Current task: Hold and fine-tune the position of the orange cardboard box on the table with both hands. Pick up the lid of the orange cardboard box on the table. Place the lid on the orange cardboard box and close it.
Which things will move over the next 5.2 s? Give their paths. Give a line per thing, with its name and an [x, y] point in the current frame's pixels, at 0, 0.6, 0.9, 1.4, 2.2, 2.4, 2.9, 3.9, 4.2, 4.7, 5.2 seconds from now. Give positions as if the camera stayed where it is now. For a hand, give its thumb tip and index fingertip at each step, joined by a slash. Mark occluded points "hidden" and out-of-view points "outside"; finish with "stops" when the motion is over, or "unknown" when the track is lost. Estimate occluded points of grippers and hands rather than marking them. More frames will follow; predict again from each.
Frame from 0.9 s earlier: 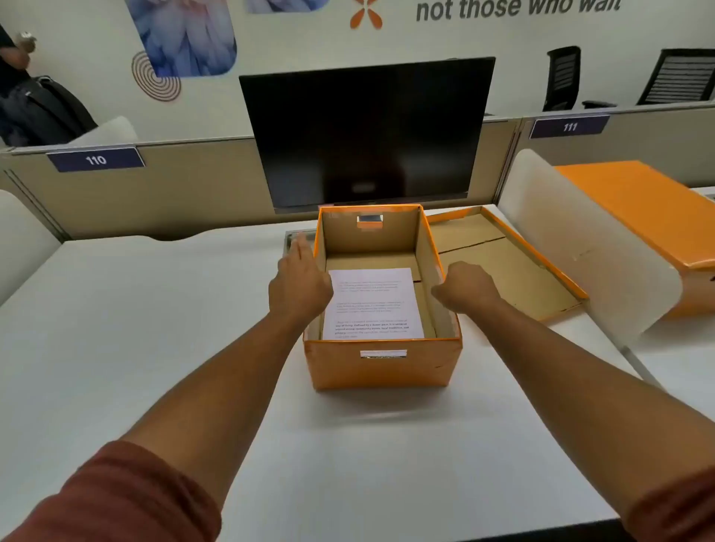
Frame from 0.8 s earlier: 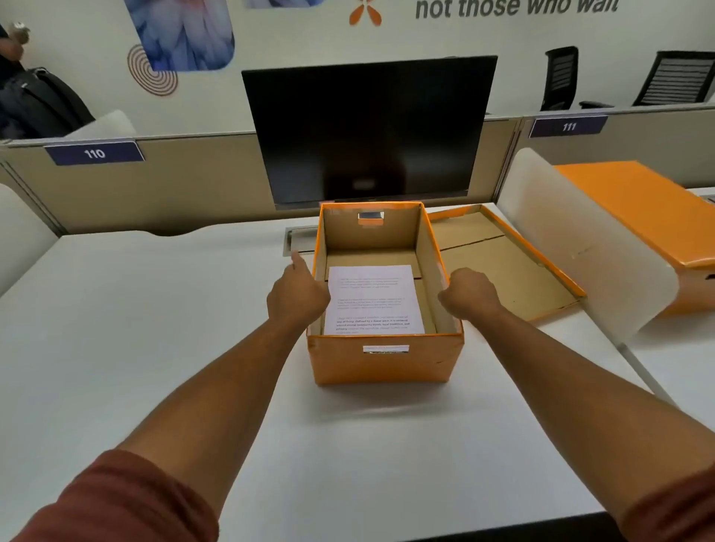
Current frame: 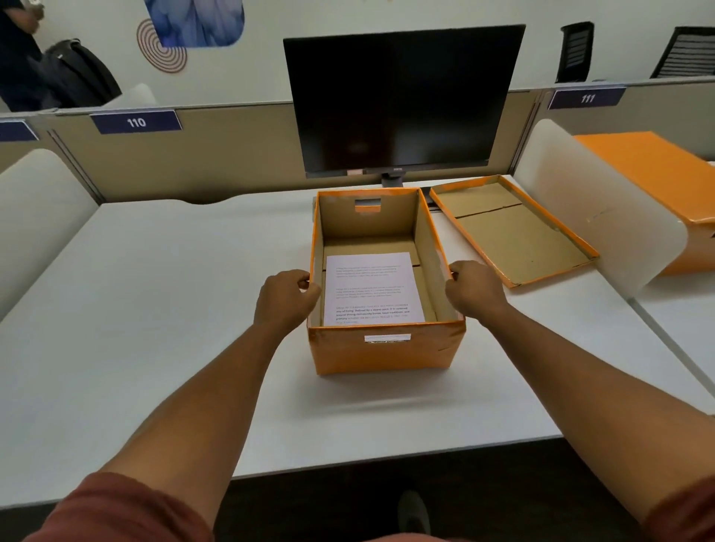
orange box lid: [511, 230] [511, 230] [511, 230] [519, 228] [503, 148] [500, 121] [442, 146] [380, 246] [381, 254] [380, 253] [379, 263]
left hand: [315, 283]/[316, 288] [419, 237]/[423, 235] [449, 224]/[450, 220] [452, 216]/[452, 213] [451, 211]/[450, 205] [442, 207]/[442, 205] [375, 203]/[383, 214] [311, 256]/[313, 278] [312, 271]/[319, 296] [330, 244]/[300, 240] [337, 211]/[320, 200]
right hand: [457, 283]/[451, 288] [497, 278]/[498, 268] [509, 277]/[511, 270] [521, 279]/[517, 283] [592, 164]/[585, 161] [640, 137]/[622, 137] [575, 202]/[562, 192] [464, 289]/[459, 293] [462, 294]/[463, 287] [460, 263]/[457, 260] [410, 209]/[414, 200]

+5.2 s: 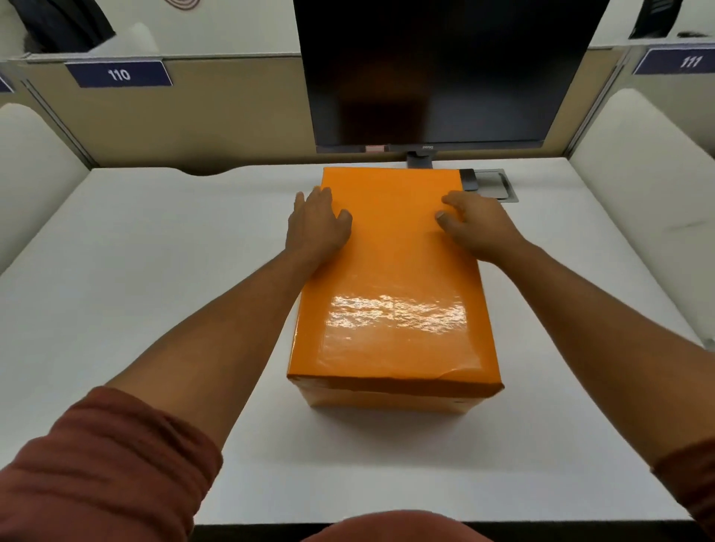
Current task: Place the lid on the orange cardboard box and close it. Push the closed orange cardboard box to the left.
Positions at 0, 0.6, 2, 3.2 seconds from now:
orange cardboard box: [394, 313] [393, 308] [154, 271] outside
orange box lid: [394, 272] [394, 272] [163, 222] [8, 219]
left hand: [345, 209]/[325, 191] [322, 213]/[321, 196] [73, 211]/[97, 228] outside
right hand: [439, 213]/[446, 199] [444, 210]/[439, 200] [222, 214]/[240, 216] [56, 216]/[103, 206]

